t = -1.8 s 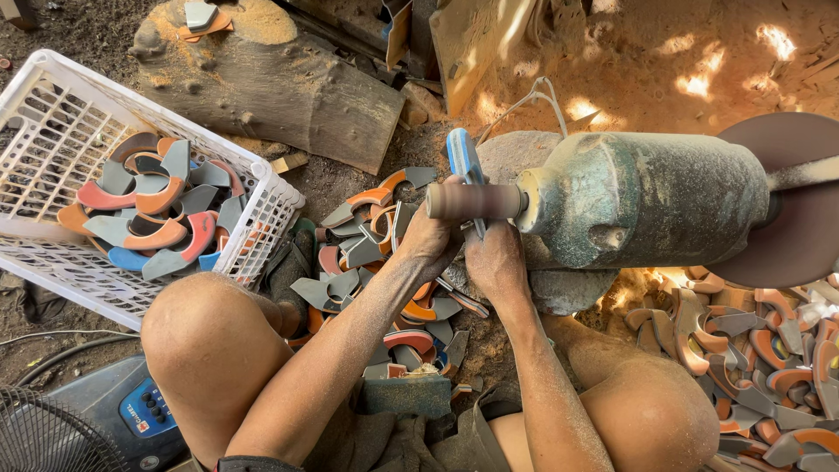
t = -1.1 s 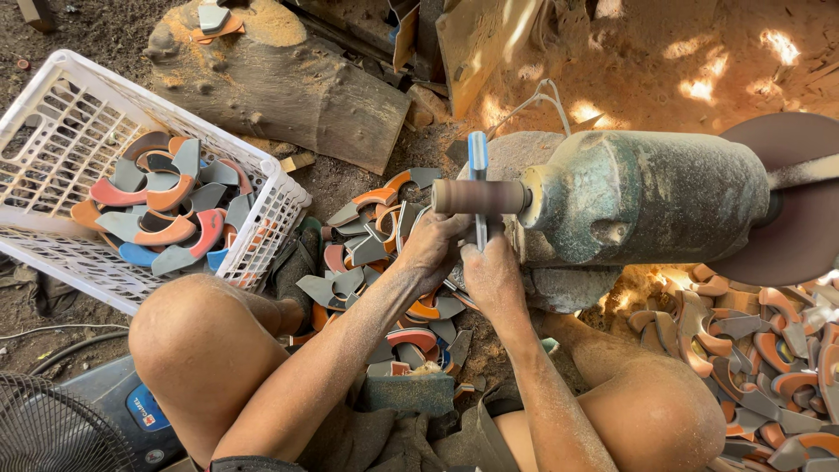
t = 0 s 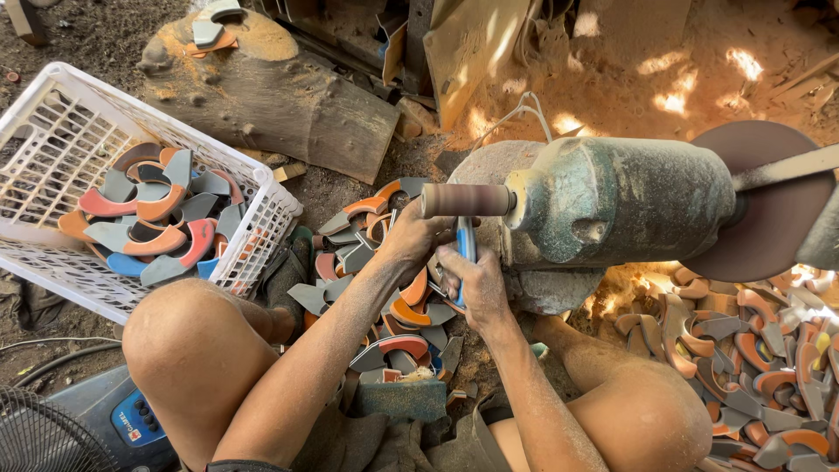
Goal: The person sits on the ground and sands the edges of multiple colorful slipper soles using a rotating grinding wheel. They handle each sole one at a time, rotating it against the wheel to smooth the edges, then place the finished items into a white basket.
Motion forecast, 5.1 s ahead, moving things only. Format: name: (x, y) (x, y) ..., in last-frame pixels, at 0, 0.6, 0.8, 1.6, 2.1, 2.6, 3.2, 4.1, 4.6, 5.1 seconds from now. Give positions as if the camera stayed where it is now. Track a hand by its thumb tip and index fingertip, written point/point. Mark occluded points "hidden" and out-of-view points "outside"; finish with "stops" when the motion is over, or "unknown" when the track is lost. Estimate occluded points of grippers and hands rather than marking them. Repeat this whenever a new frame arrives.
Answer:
blue and grey curved sole piece: (467, 246) (469, 218) (469, 220) (470, 242) (468, 220) (470, 245) (466, 246) (472, 248) (465, 261) (469, 225)
left hand: (451, 217)/(459, 200) (454, 185)/(460, 173) (454, 189)/(460, 175) (458, 215)/(465, 199) (454, 184)/(460, 173) (461, 219)/(469, 206) (457, 221)/(472, 211) (463, 217)/(476, 203) (456, 221)/(456, 208) (455, 186)/(458, 168)
right hand: (441, 253)/(442, 258) (447, 234)/(451, 245) (446, 235)/(448, 243) (447, 254)/(447, 263) (446, 236)/(451, 248) (447, 262)/(450, 280) (454, 273)/(457, 288) (459, 266)/(465, 283) (445, 254)/(443, 266) (446, 226)/(448, 232)

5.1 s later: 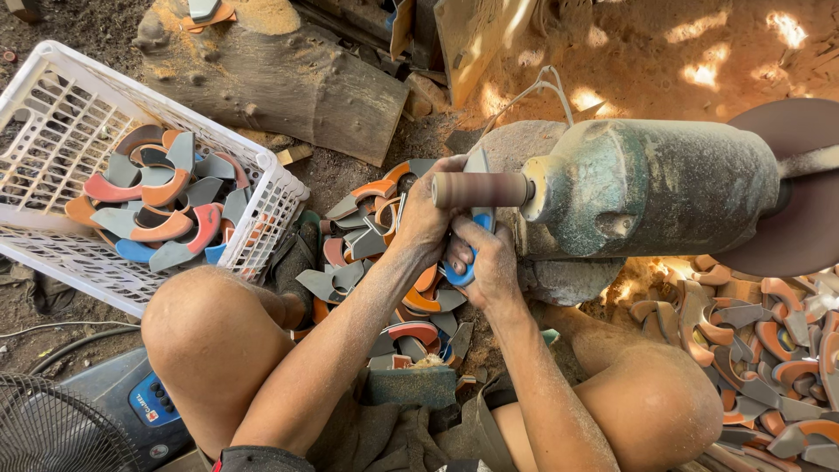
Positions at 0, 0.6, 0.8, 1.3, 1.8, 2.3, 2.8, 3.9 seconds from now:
blue and grey curved sole piece: (481, 220) (484, 274) (478, 275) (479, 251) (480, 227) (479, 244) (481, 279) (491, 243)
left hand: (467, 179)/(471, 159) (471, 232)/(471, 210) (460, 216)/(468, 208) (468, 198)/(476, 201) (474, 174)/(479, 161) (472, 194)/(479, 190) (478, 226)/(491, 216) (473, 194)/(490, 191)
right hand: (457, 222)/(459, 228) (464, 274)/(460, 266) (492, 246)/(475, 246) (483, 223)/(470, 228) (488, 198)/(472, 203) (481, 219)/(471, 227) (490, 247)/(472, 260) (498, 213)/(486, 215)

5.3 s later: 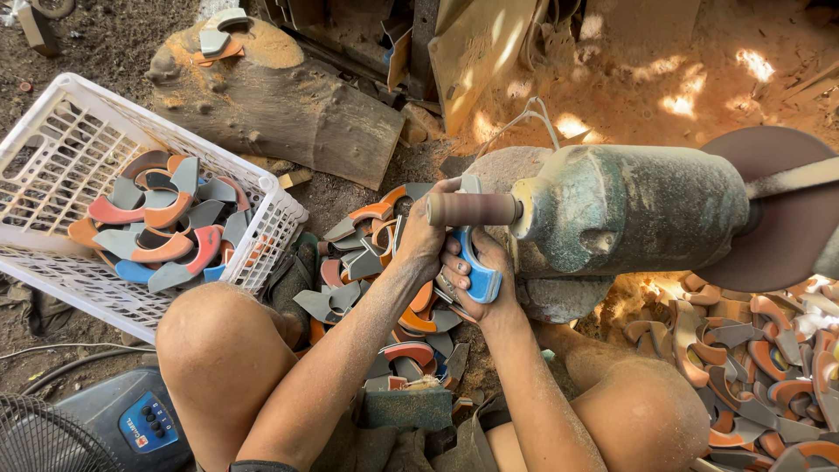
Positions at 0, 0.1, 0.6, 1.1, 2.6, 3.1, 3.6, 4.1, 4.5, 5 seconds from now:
blue and grey curved sole piece: (467, 244) (469, 240) (468, 274) (209, 224) (139, 220) stops
orange and grey curved sole piece: (417, 323) (417, 323) (417, 323) (413, 319) (478, 266) (477, 264) (478, 260) (475, 222) (474, 199) (475, 232)
left hand: (453, 189)/(464, 183) (459, 187)/(468, 180) (467, 230)/(471, 224) (271, 192)/(272, 175) (471, 244)/(479, 231) (473, 239)/(483, 229) (471, 232)/(481, 229) (448, 191)/(461, 187) (457, 160)/(472, 168) (453, 199)/(463, 197)
right hand: (482, 221)/(460, 231) (481, 221)/(460, 229) (482, 259)/(462, 265) (412, 319)/(419, 311) (451, 288)/(452, 298) (453, 285)/(449, 291) (454, 284)/(453, 289) (463, 263)/(464, 252) (461, 238)/(463, 234) (458, 270)/(454, 268)

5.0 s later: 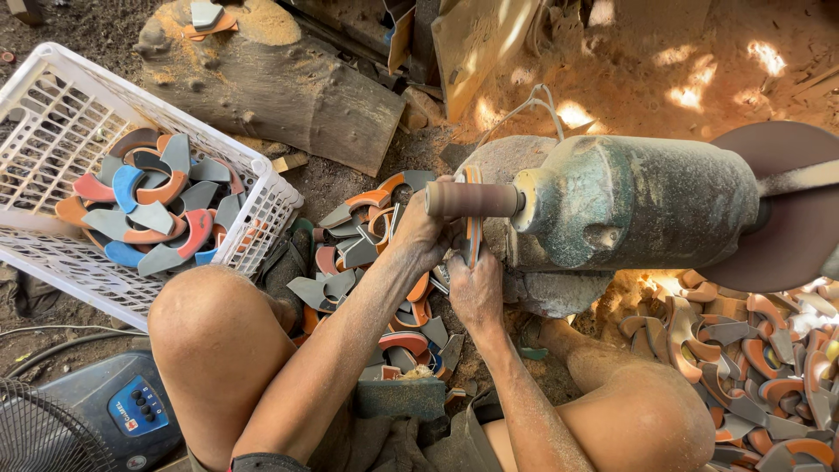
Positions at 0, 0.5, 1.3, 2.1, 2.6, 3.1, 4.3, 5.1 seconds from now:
orange and grey curved sole piece: (473, 219) (473, 254) (475, 245) (474, 176) (468, 225) (474, 256) (467, 217) (470, 215)
left hand: (453, 185)/(463, 183) (466, 219)/(477, 216) (465, 222)/(471, 222) (450, 144)/(456, 152) (452, 196)/(456, 189) (466, 233)/(473, 226) (440, 168)/(449, 173) (444, 165)/(455, 171)
right hand: (456, 258)/(451, 255) (454, 286)/(454, 275) (429, 275)/(426, 269) (448, 218)/(446, 222) (440, 258)/(436, 266) (416, 288)/(416, 277) (433, 247)/(428, 251) (435, 245)/(429, 248)

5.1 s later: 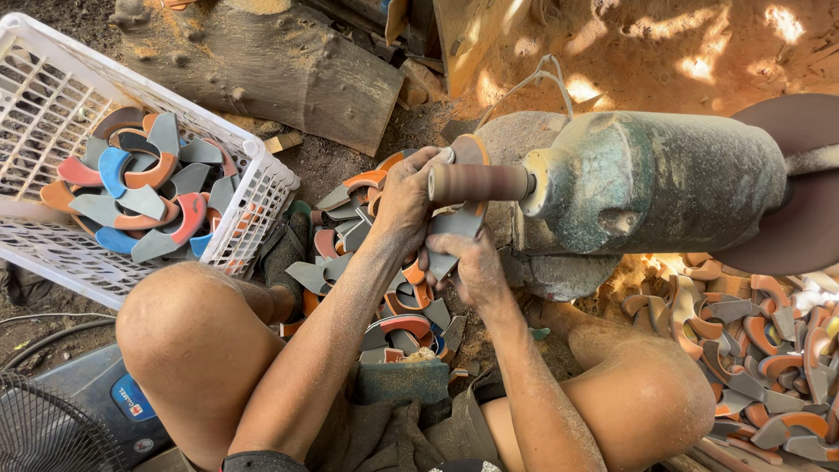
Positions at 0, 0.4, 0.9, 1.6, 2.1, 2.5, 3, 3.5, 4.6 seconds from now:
orange and grey curved sole piece: (472, 207) (471, 240) (477, 258) (480, 243) (482, 242) (481, 207) (483, 193) (486, 228) (481, 248)
left hand: (444, 154)/(456, 160) (452, 199)/(462, 208) (460, 229)/(476, 206) (460, 219)/(478, 199) (465, 181)/(485, 184) (459, 139)/(478, 141) (464, 123)/(480, 124) (456, 163)/(474, 165) (465, 207)/(478, 191)
right hand: (435, 239)/(429, 242) (418, 280)/(414, 274) (497, 284)/(486, 282) (507, 261)/(504, 270) (503, 246)/(487, 262) (495, 215)/(483, 225) (496, 199)/(487, 208) (504, 233)/(489, 245) (500, 259)/(479, 275)

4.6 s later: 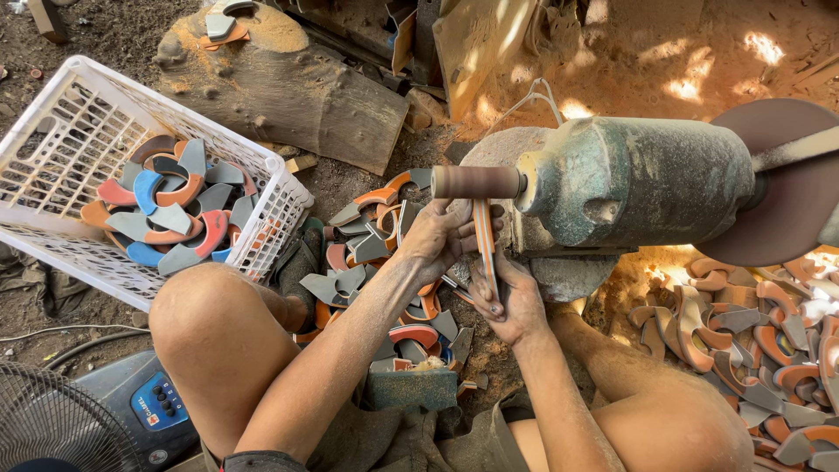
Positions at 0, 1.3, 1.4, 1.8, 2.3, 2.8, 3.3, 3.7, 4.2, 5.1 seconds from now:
orange and grey curved sole piece: (484, 241) (484, 254) (487, 262) (483, 273) (474, 251) (473, 243) (476, 252) (464, 229) (484, 168) (486, 160)
left hand: (468, 202)/(480, 189) (473, 225)/(478, 201) (475, 240)/(477, 209) (459, 230)/(471, 225) (465, 199)/(480, 207) (466, 196)/(473, 200) (466, 207)/(480, 206) (453, 198)/(465, 194) (464, 181)/(474, 177) (466, 174)/(475, 167)
right hand: (502, 251)/(483, 266) (502, 266)/(481, 278) (508, 272)/(476, 282) (493, 253)/(474, 247) (485, 221)/(467, 224) (480, 210)/(465, 213) (487, 225)/(466, 234) (454, 273)/(461, 272) (461, 216)/(458, 215) (464, 212)/(458, 209)

